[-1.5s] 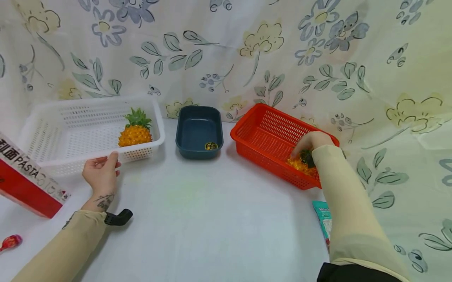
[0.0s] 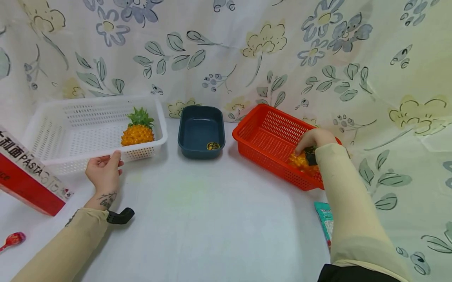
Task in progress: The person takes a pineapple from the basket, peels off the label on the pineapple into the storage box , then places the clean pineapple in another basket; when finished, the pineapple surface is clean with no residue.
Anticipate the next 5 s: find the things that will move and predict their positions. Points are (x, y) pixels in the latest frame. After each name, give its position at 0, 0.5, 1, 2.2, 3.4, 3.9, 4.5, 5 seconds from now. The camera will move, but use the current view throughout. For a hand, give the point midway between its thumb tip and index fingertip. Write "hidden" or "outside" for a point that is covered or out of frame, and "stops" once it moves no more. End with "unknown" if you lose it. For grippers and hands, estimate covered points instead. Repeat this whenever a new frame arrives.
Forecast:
small pineapple: (303, 160) (304, 156) (294, 134) (217, 150) (202, 188) stops
left hand: (111, 153) (111, 154) (111, 153) (111, 153) (111, 153) (147, 160) (173, 179) (173, 180)
right hand: (299, 147) (300, 141) (287, 124) (214, 153) (204, 196) (204, 198) (200, 195) (217, 156)

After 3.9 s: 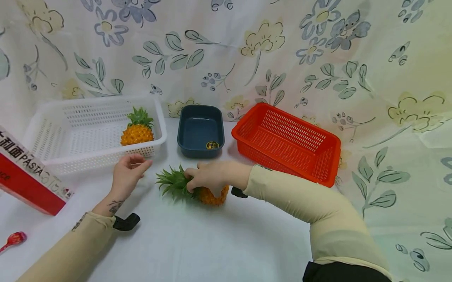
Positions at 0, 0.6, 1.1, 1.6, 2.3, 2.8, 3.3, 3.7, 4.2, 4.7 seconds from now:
small pineapple: (199, 188) (199, 188) (201, 187) (200, 187) (196, 175) (194, 168) stops
black and gold oval label: hidden hidden (205, 172) (205, 172) (205, 172) (205, 172) (205, 172) (201, 156) (201, 156) (205, 154)
left hand: (147, 160) (172, 178) (172, 180) (169, 180) (166, 170) (165, 164) stops
right hand: (203, 197) (200, 194) (216, 155) (217, 183) (212, 171) (211, 163) (215, 151) (210, 156) (209, 154) (202, 153)

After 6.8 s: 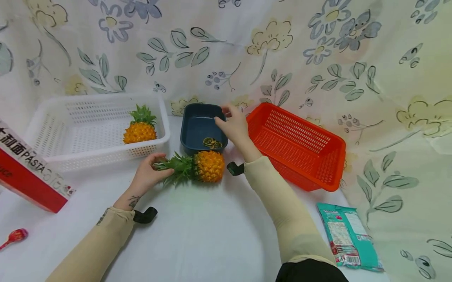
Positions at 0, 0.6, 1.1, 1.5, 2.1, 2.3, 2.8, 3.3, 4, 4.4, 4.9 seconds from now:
small pineapple: (198, 168) (198, 168) (198, 168) (198, 168) (200, 168) (200, 168) (201, 168) (197, 172) (180, 186) stops
left hand: (168, 163) (168, 163) (168, 163) (168, 163) (182, 156) (200, 159) (219, 164) (211, 176) (182, 194) (193, 188) (193, 178)
right hand: (217, 112) (239, 146) (253, 155) (263, 153) stops

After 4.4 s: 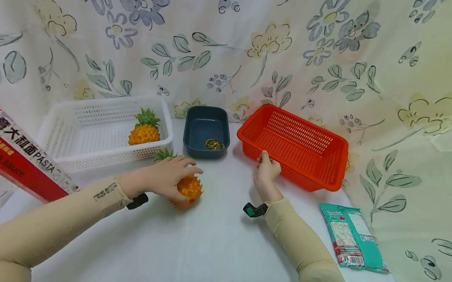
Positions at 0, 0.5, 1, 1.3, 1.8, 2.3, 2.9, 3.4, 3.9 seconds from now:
small pineapple: (182, 185) (181, 184) (178, 184) (175, 186) (179, 183) (163, 131) (114, 115) (108, 131) (107, 137)
left hand: (195, 187) (195, 178) (190, 182) (187, 186) (190, 185) (173, 130) (124, 113) (115, 126) (132, 121)

